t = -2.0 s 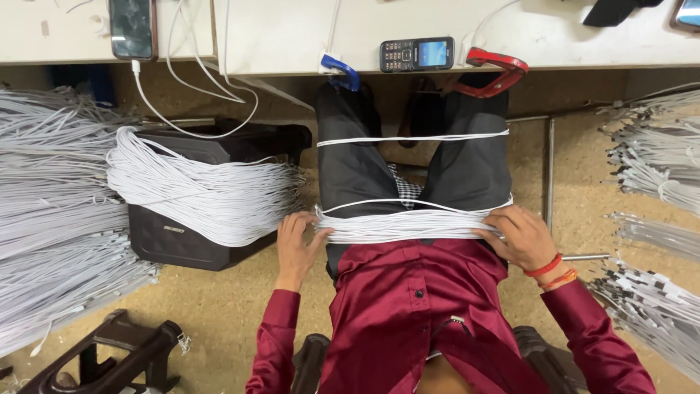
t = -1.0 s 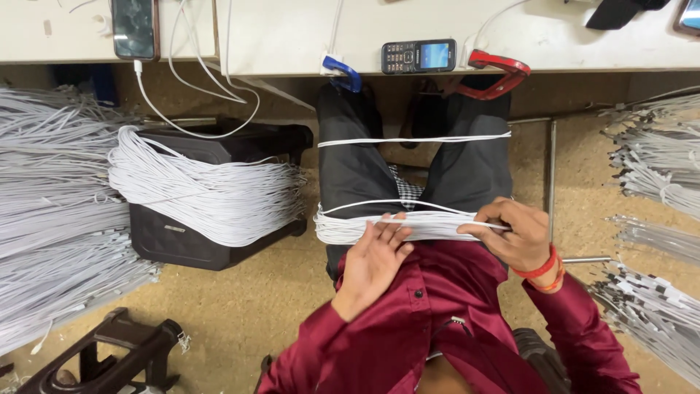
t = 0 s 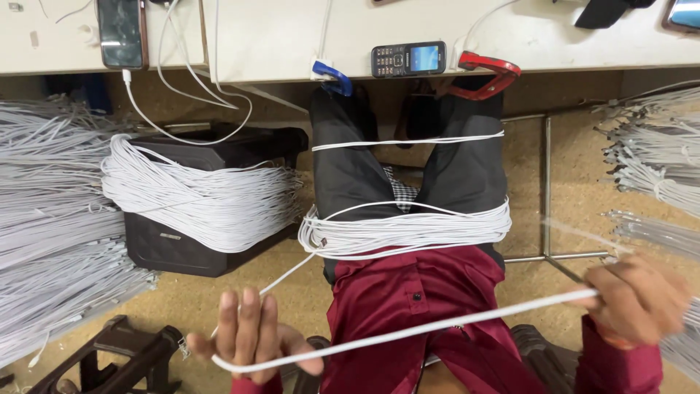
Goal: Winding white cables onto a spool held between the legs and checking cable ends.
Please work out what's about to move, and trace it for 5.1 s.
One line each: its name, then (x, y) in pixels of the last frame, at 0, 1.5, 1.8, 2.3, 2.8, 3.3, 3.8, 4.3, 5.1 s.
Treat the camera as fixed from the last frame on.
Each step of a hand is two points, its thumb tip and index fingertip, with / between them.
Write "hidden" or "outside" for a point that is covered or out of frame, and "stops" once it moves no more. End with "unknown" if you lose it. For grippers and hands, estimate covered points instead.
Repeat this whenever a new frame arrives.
white USB cable: (361, 343) (413, 200) (414, 181) (405, 159) (392, 149) (388, 149) (385, 145) (385, 142) (388, 140)
left hand: (310, 369)/(272, 294) (219, 178)/(237, 168) (251, 149)/(268, 139) (302, 113)/(325, 106) (324, 92)/(346, 98) (326, 86)/(342, 90) (322, 81)/(338, 84) (320, 73)/(336, 77) (324, 74)/(342, 82)
right hand: (569, 295)/(587, 267) (625, 185)/(624, 182) (612, 180)/(627, 169) (567, 144)/(554, 135) (457, 148)/(444, 145) (452, 150)/(440, 149) (447, 151)/(436, 147) (440, 128)/(428, 118) (440, 91)/(430, 86)

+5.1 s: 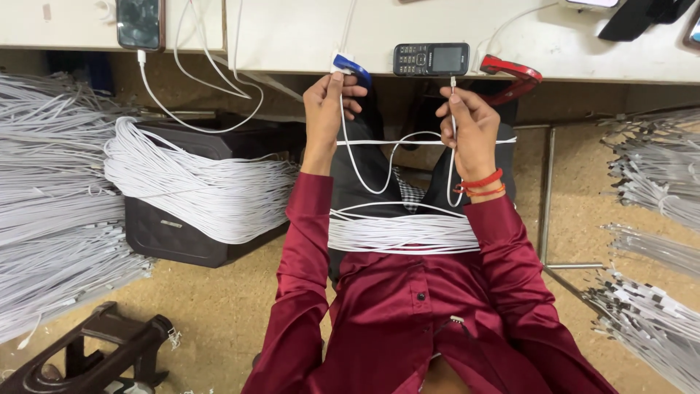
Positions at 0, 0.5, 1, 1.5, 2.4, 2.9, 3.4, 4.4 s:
white USB cable: (398, 142) (397, 143) (396, 143) (396, 144) (397, 144) (397, 143) (399, 142) (446, 137)
left hand: (337, 72)/(355, 81) (337, 74)/(354, 82) (336, 74)/(354, 84) (335, 74)/(353, 85) (335, 73)/(353, 87) (335, 73)/(353, 87) (337, 71)/(354, 82) (203, 144)/(219, 134)
right hand: (454, 96)/(444, 90) (453, 95)/(444, 90) (455, 92)/(445, 90) (454, 87)/(444, 86) (454, 84)/(444, 86) (454, 81)/(441, 84) (456, 79)/(441, 85) (699, 174)/(684, 176)

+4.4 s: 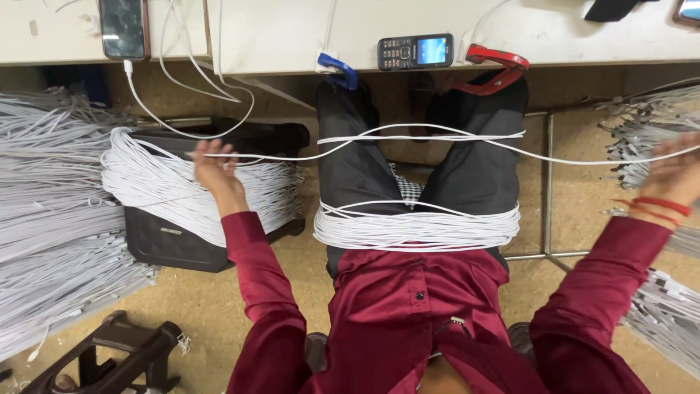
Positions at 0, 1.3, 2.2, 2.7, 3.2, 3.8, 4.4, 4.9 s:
white USB cable: (437, 127) (409, 144) hidden hidden hidden hidden hidden hidden
white USB cable: (405, 201) (389, 194) (434, 192) (417, 179) (386, 140) (371, 133) stops
left hand: (195, 152)/(211, 141) (274, 198)/(287, 192) (232, 215)/(243, 211) (212, 182)/(213, 170) (302, 118)/(314, 117) (323, 89)/(335, 87) (323, 83)/(333, 84) (316, 79)/(338, 88)
right hand: outside/(687, 149) (448, 195)/(458, 191) (623, 169)/(621, 159) (650, 158)/(633, 153) (514, 125)/(507, 114) (457, 106)/(450, 104) (451, 113)/(443, 111) (450, 115)/(442, 113)

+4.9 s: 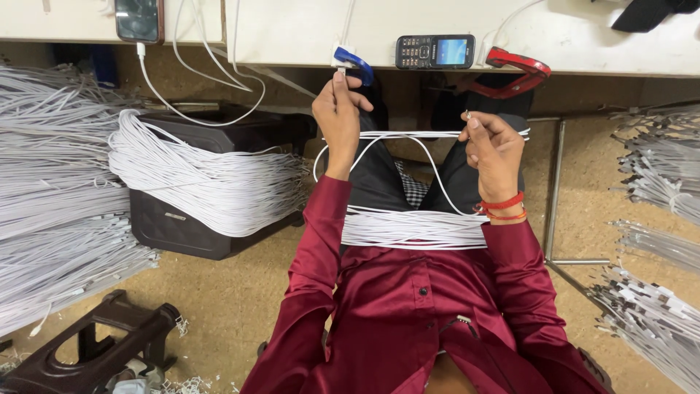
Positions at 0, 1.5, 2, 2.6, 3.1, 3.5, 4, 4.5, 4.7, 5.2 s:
white USB cable: (388, 135) (373, 154) (371, 161) (369, 162) (370, 162) (370, 162) (370, 163) (375, 164) (430, 175) (440, 152)
left hand: (338, 74)/(359, 84) (340, 61)/(363, 73) (341, 62)/(363, 75) (341, 62)/(363, 75) (339, 62)/(361, 76) (338, 63)/(361, 78) (339, 65)/(360, 80) (340, 65)/(358, 80) (323, 79)/(339, 90) (172, 146)/(185, 131)
right hand: (473, 121)/(464, 118) (467, 74)/(453, 80) (462, 77)/(454, 81) (464, 72)/(457, 79) (462, 69)/(455, 73) (461, 71)/(456, 75) (461, 74)/(455, 81) (486, 91)/(480, 92) (602, 95)/(587, 96) (699, 141)/(686, 145)

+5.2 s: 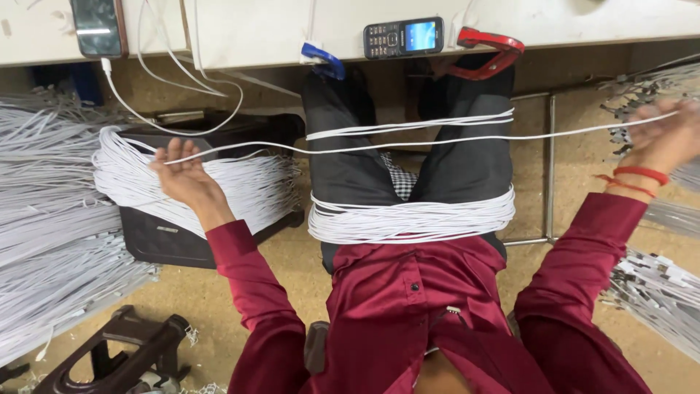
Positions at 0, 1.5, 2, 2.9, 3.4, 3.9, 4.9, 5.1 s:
bundle of white cables: (411, 222) (411, 222) (411, 222) (411, 222) (404, 215) (402, 193) (401, 202) (403, 202)
dark plastic stool: (199, 195) (199, 195) (198, 191) (176, 215) stops
large bundle of white cables: (194, 192) (194, 192) (191, 191) (171, 222) stops
left hand: (155, 164)/(166, 148) (287, 155)/(279, 149) (265, 189)/(254, 157) (307, 195)/(303, 184) (349, 232)/(317, 202) (346, 220)/(318, 195) (327, 189)/(318, 178) (364, 202)/(353, 180)
right hand: (690, 105)/(676, 110) (519, 125)/(519, 121) (519, 128)/(518, 121) (501, 143)/(512, 125) (452, 223)/(466, 195) (460, 196)/(481, 172) (443, 212)/(451, 191) (444, 212)/(454, 198)

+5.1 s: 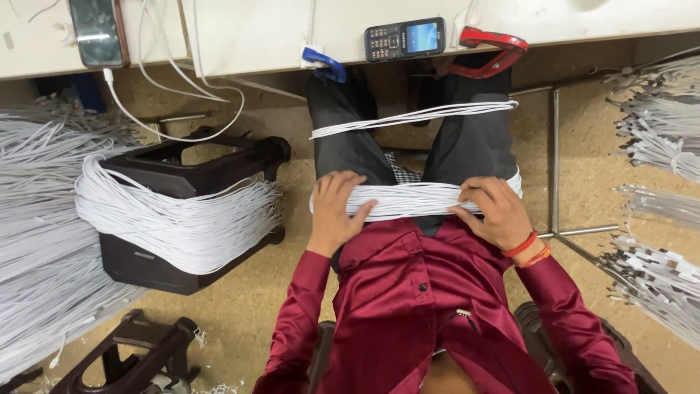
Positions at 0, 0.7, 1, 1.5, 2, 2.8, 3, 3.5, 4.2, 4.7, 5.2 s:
white USB cable: hidden (429, 207) (407, 199) (403, 184) (407, 168) (413, 221) (412, 221) (407, 219) (407, 218) (407, 218) (401, 221)
left hand: (370, 201)/(359, 179) (364, 214)/(391, 201) (249, 212)/(261, 214) (187, 209)/(208, 201) (203, 174)/(213, 173) (313, 88)/(320, 88) (316, 85)/(322, 85) (318, 79)/(321, 81) (304, 76)/(330, 80) (306, 67)/(331, 75) (306, 69)/(329, 82)
right hand: (452, 210)/(463, 196) (455, 212)/(481, 199) (505, 189)/(505, 184) (584, 162)/(582, 150) (593, 158)/(591, 153) (514, 128)/(504, 128) (491, 127)/(481, 128) (471, 132)/(462, 131) (457, 132)/(450, 133) (454, 124)/(444, 120) (448, 85)/(437, 80)

